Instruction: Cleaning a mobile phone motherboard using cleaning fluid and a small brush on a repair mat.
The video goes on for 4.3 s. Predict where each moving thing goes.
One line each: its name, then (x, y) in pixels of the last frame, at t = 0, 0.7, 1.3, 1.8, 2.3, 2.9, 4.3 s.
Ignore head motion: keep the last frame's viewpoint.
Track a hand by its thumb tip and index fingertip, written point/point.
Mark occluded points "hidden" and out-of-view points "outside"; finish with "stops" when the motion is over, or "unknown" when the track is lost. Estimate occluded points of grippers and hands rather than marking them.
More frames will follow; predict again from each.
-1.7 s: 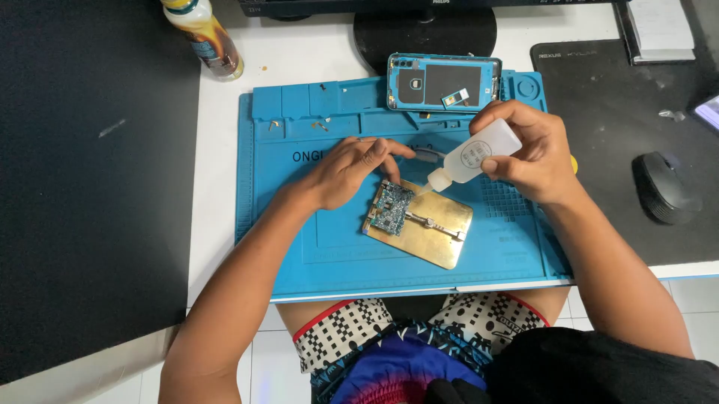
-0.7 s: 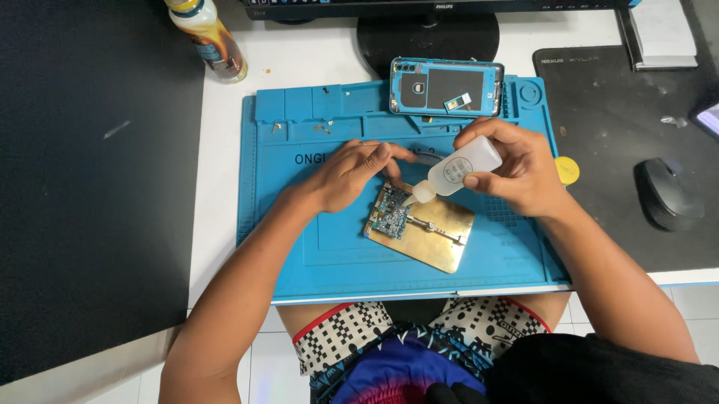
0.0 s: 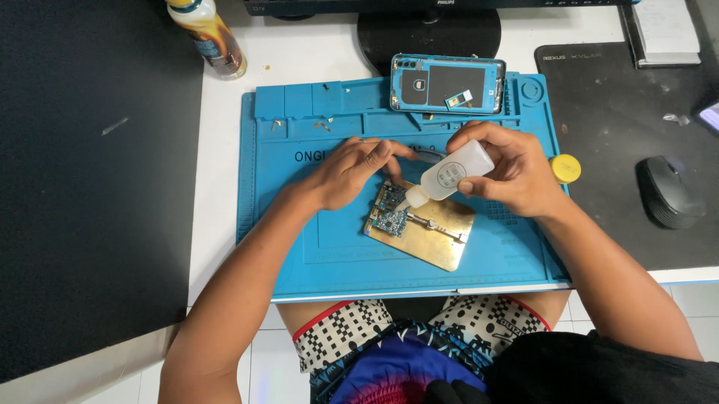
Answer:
translucent needle-tip squeeze bottle: (452, 174) (448, 175) (461, 155) (464, 153) (467, 151) (473, 145) (477, 164)
right hand: (458, 182)/(452, 151) (455, 184)/(449, 153) (465, 165)/(464, 134) (467, 163)/(466, 133) (471, 159)/(470, 130) (479, 154)/(476, 125) (483, 171)/(473, 142)

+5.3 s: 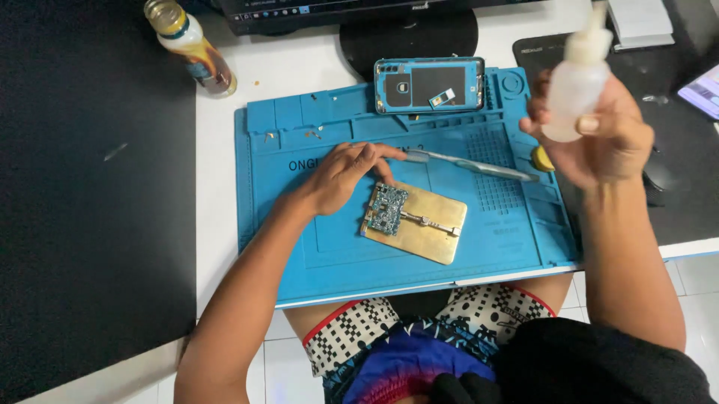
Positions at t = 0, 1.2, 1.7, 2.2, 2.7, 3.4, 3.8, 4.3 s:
pale green and white toothbrush: (470, 165) (459, 163) (470, 175) (437, 176) (418, 170) (418, 181) (434, 185) (433, 187)
brass holder with clamped phone motherboard: (413, 222) (413, 225) (411, 222) (403, 211) (404, 199) (403, 196) (409, 203) (428, 217)
left hand: (373, 147)/(396, 184) (380, 152)/(404, 163) (380, 240)/(412, 181) (373, 225)/(388, 183) (381, 231)/(378, 178) (383, 160)/(377, 180) (378, 151)/(383, 185) (401, 166)/(397, 197)
right hand: (585, 129)/(560, 69) (479, 164)/(467, 156) (489, 188)/(478, 169) (453, 181)/(449, 179) (422, 168)/(438, 171) (425, 178)/(431, 177) (418, 157)/(446, 166) (417, 160)/(451, 172)

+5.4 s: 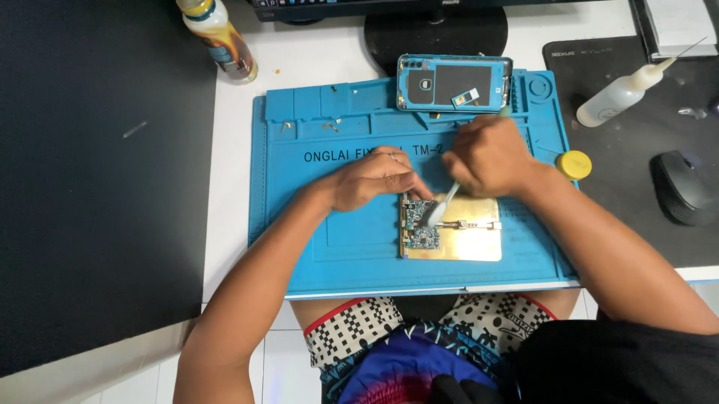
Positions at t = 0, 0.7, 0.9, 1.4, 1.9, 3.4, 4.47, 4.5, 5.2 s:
pale green and white toothbrush: (457, 185) (458, 185) (451, 211) (454, 194) (458, 195) (458, 190) (457, 187) (452, 197) (463, 178)
right hand: (442, 157)/(475, 170) (443, 158)/(472, 166) (429, 186)/(461, 193) (436, 166)/(469, 176) (439, 173)/(468, 179) (439, 166)/(473, 175) (442, 163)/(472, 174) (437, 172)/(467, 181) (450, 149)/(482, 163)

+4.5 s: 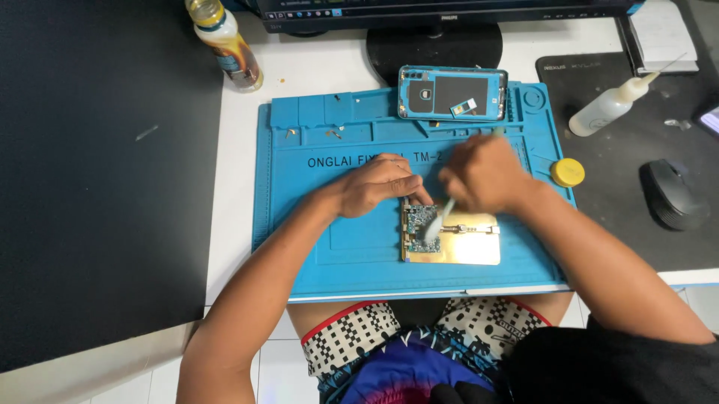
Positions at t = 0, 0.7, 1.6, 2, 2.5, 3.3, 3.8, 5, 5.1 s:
pale green and white toothbrush: (452, 202) (461, 184) (450, 202) (449, 203) (443, 210) (444, 205) (453, 180) (445, 186) (433, 216)
left hand: (420, 176)/(432, 206) (419, 173)/(430, 204) (418, 171)/(428, 201) (417, 170)/(428, 201) (420, 173)/(432, 204) (418, 174)/(429, 204) (418, 165)/(433, 195) (417, 160)/(438, 157) (416, 162)/(440, 158)
right hand: (437, 178)/(466, 187) (450, 156)/(480, 170) (437, 174)/(466, 184) (437, 178)/(465, 185) (428, 184)/(457, 193) (428, 181)/(457, 192) (448, 153)/(476, 167) (439, 158)/(468, 174) (418, 191)/(447, 200)

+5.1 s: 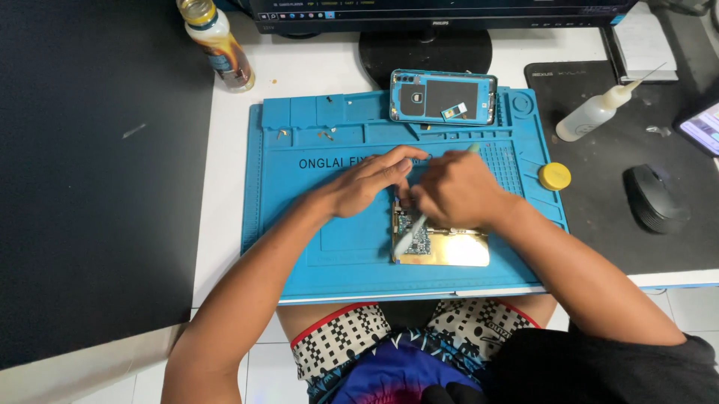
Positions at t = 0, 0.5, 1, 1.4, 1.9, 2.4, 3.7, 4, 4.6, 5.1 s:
pale green and white toothbrush: (424, 218) (424, 213) (435, 195) (430, 206) (439, 187) stops
right hand: (409, 194)/(438, 203) (413, 186)/(441, 197) (426, 168)/(454, 179) (418, 182)/(448, 194) (433, 162)/(463, 174) (436, 163)/(466, 176) (434, 164)/(462, 175) stops

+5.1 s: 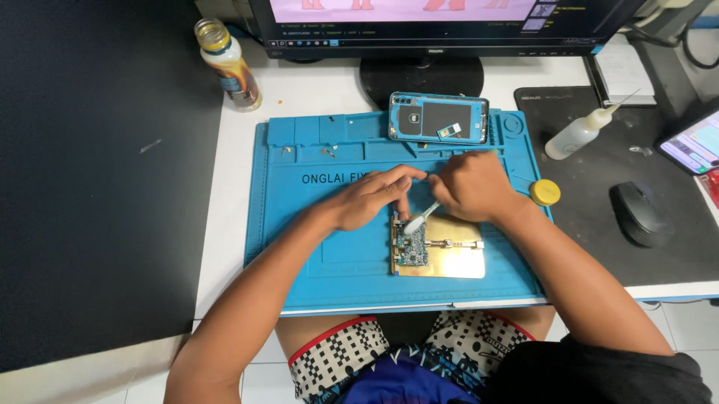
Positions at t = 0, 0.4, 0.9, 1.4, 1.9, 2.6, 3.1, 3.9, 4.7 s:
pale green and white toothbrush: (436, 205) (430, 215) (422, 225) (422, 224) (423, 223) (440, 197) (432, 208) (440, 195) (437, 199)
right hand: (430, 179)/(456, 194) (422, 190)/(450, 205) (411, 198)/(440, 212) (415, 197)/(441, 213) (414, 197)/(442, 211) (437, 175)/(463, 188) (428, 183)/(454, 197) (437, 174)/(461, 187) (430, 178)/(458, 191)

